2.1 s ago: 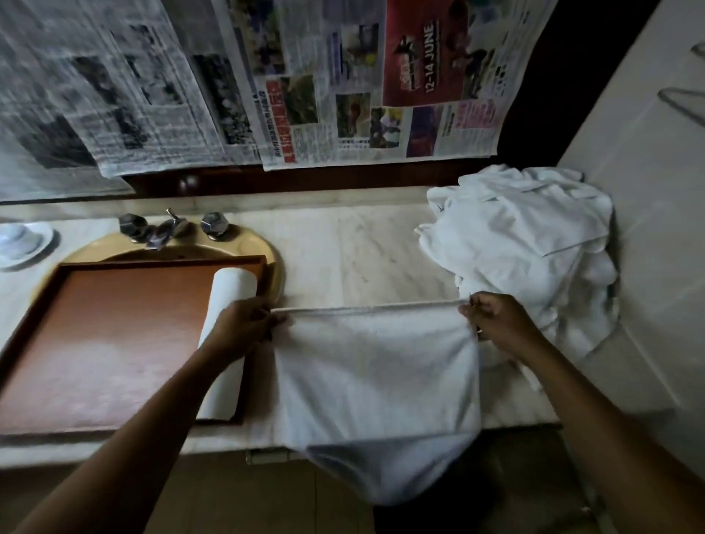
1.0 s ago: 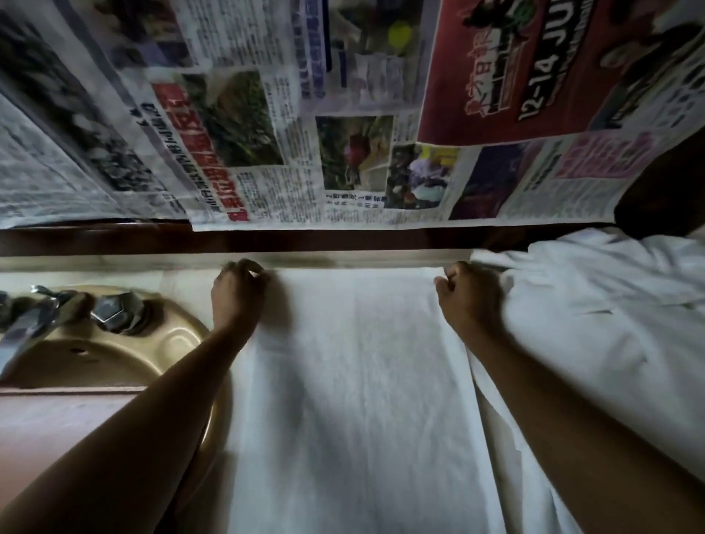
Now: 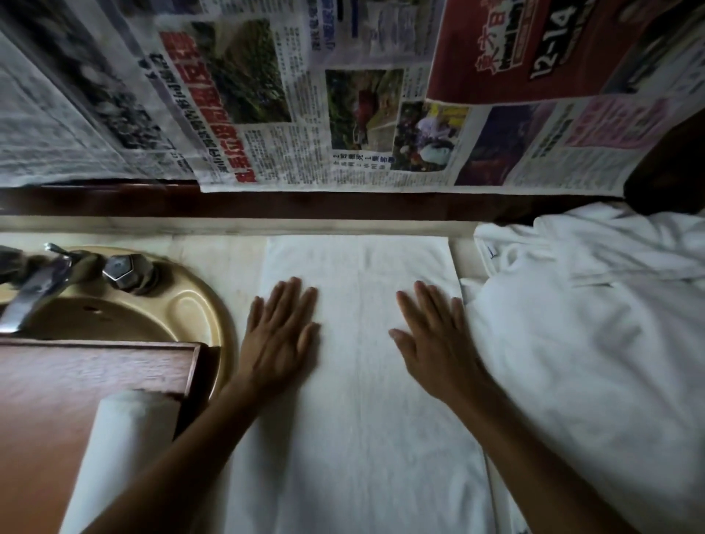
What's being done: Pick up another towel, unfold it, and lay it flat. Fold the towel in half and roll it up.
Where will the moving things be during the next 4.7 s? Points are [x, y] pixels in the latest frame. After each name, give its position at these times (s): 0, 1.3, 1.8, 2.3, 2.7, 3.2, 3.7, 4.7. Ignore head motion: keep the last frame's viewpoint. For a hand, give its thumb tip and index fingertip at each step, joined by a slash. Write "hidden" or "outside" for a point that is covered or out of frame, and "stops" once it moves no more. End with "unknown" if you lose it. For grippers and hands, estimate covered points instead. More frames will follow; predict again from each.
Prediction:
white hand towel: [359, 385] [362, 450] [356, 452] [348, 474] [345, 476] [345, 476] [341, 450] [338, 451]
left hand: [309, 325]/[307, 289] [334, 517]/[322, 459] outside/[306, 514] outside outside [452, 523]/[435, 484] [482, 485]/[460, 467] [309, 487]/[320, 491]
right hand: [398, 331]/[407, 297] [386, 519]/[393, 461] outside/[418, 483] outside outside [452, 365]/[446, 341] [443, 280]/[446, 273] [335, 250]/[337, 249]

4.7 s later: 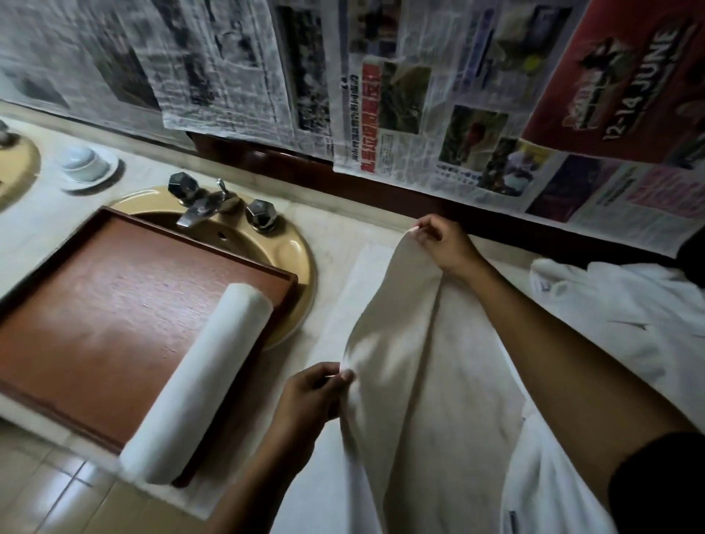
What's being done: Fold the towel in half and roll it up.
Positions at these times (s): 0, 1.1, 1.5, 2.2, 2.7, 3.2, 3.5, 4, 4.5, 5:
white hand towel: [369, 380] [357, 365] [359, 365] [360, 364] [361, 365] [356, 366] [354, 368] [358, 364] [357, 362] [343, 381]
left hand: [352, 374]/[358, 381] [313, 363]/[303, 373] [315, 364]/[307, 374] [313, 362]/[303, 371] [314, 363]/[303, 371] [318, 363]/[307, 375] [306, 364]/[296, 369] [313, 323]/[313, 328] [314, 337]/[312, 340] [265, 413]/[262, 424]
right hand: [412, 233]/[414, 233] [399, 255]/[402, 256] [387, 251]/[399, 250] [369, 241]/[382, 249] [419, 260]/[432, 262] [352, 301]/[356, 274] [354, 296]/[357, 275] [422, 260]/[431, 258] [353, 289]/[350, 265] [355, 290]/[351, 266]

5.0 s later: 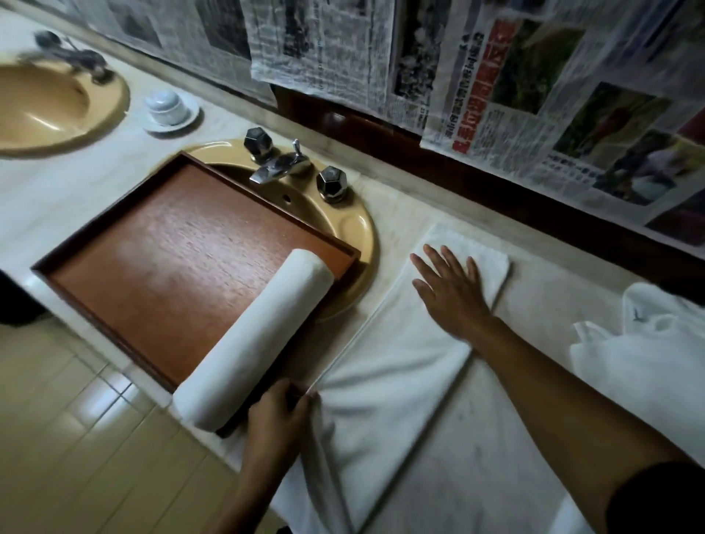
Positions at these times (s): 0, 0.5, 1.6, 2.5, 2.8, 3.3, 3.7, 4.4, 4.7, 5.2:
white hand towel: [391, 374] [387, 379] [382, 394] [375, 389] [373, 395] [375, 397] [390, 385] [401, 364] [399, 362] [408, 367]
left hand: [311, 391]/[308, 403] [324, 400]/[309, 404] [287, 436]/[267, 454] outside [219, 518]/[222, 522] [328, 456]/[335, 423] [388, 418]/[397, 370] [397, 429]/[405, 376] [393, 426]/[403, 382] [394, 449]/[402, 392]
right hand: [419, 281]/[418, 255] [370, 368]/[370, 328] [349, 393]/[344, 359] [333, 436]/[322, 395] [329, 439]/[325, 391] [394, 384]/[401, 354] [399, 327]/[403, 293] [416, 279]/[425, 255] [423, 309]/[423, 283] [401, 329]/[398, 297]

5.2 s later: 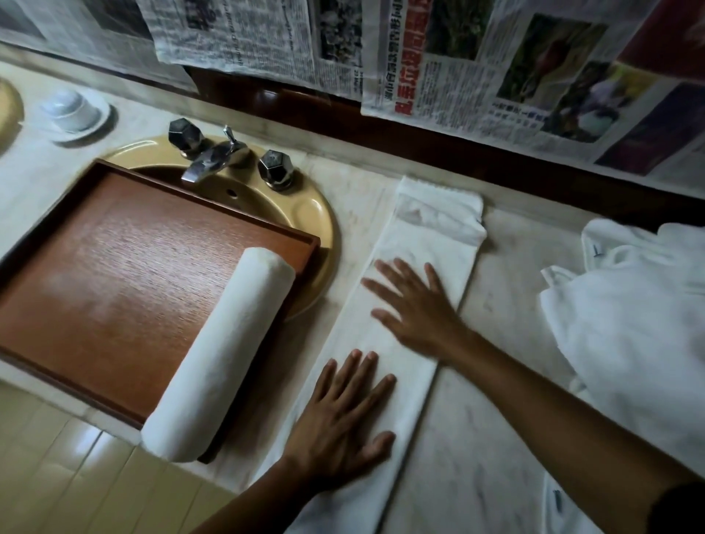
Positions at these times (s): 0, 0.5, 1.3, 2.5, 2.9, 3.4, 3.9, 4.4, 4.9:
white hand towel: [391, 347] [388, 352] [393, 337] [384, 354] [376, 365] [374, 382] [374, 389] [375, 383] [375, 383]
left hand: [389, 431]/[388, 374] [388, 428]/[388, 370] [384, 441]/[389, 387] [308, 481]/[329, 446] [260, 520]/[296, 502] [264, 508]/[285, 510] [273, 490]/[279, 486] [281, 483]/[288, 484] [260, 502]/[285, 498]
right hand: [377, 310]/[369, 278] [371, 332]/[370, 298] [398, 239]/[402, 214] [341, 528]/[362, 479] outside/[355, 517] outside outside outside/[359, 527] outside

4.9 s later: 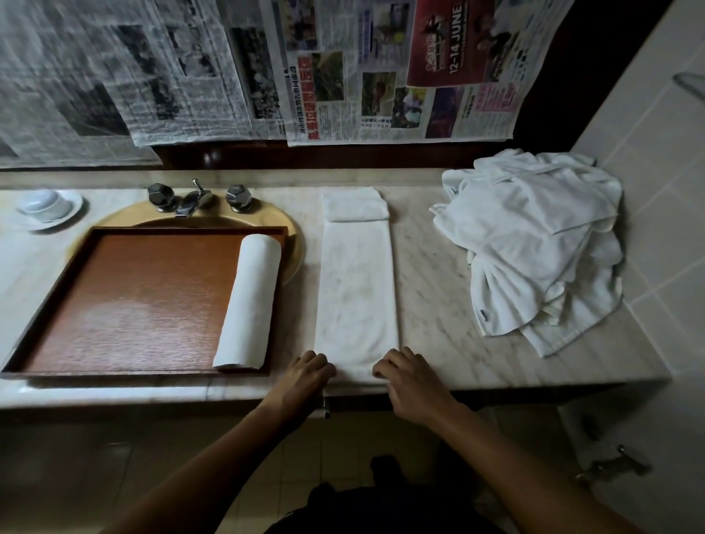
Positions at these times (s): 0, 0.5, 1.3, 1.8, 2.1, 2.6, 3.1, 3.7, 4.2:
left hand: [311, 396]/[327, 382] [319, 371]/[323, 365] [326, 374]/[333, 362] [319, 373]/[323, 364] [321, 364]/[320, 358] [339, 396]/[347, 354] [315, 413]/[336, 360] [328, 369]/[328, 355] [328, 358]/[326, 352]
right hand: [396, 386]/[379, 377] [401, 372]/[391, 368] [393, 379]/[379, 361] [397, 374]/[389, 364] [402, 367]/[391, 355] [387, 388]/[371, 355] [406, 393]/[374, 359] [392, 369]/[387, 362] [394, 397]/[374, 360]

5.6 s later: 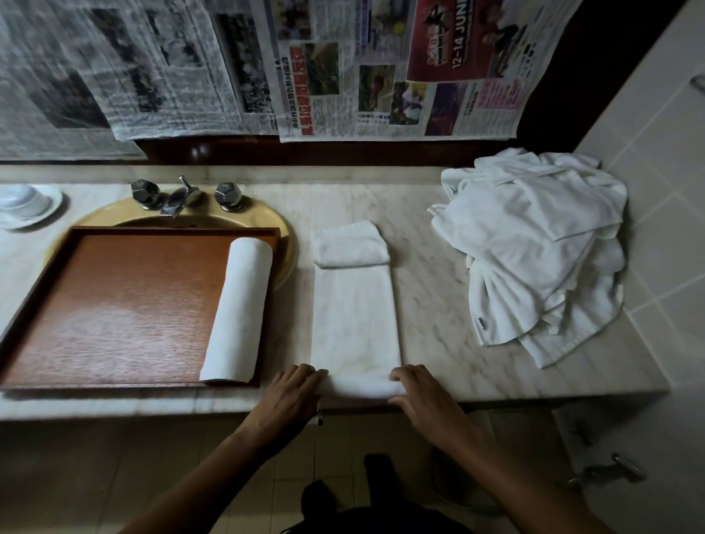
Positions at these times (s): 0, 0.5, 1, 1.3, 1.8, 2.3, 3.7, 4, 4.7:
white hand towel: [355, 314] [354, 310] [355, 304] [354, 301] [353, 315] [354, 321] [354, 317] [354, 320] [361, 297]
left hand: [317, 401]/[324, 375] [317, 380]/[319, 367] [332, 392]/[330, 356] [335, 381]/[338, 345] [325, 390]/[330, 360] [326, 391]/[326, 369] [357, 376]/[343, 354] [361, 359]/[342, 355] [365, 355]/[345, 356]
right hand: [390, 398]/[391, 374] [394, 376]/[391, 357] [383, 402]/[369, 362] [379, 386]/[370, 345] [382, 398]/[375, 366] [387, 387]/[378, 364] [364, 363]/[367, 340] [345, 293]/[344, 281] [336, 281]/[329, 264]

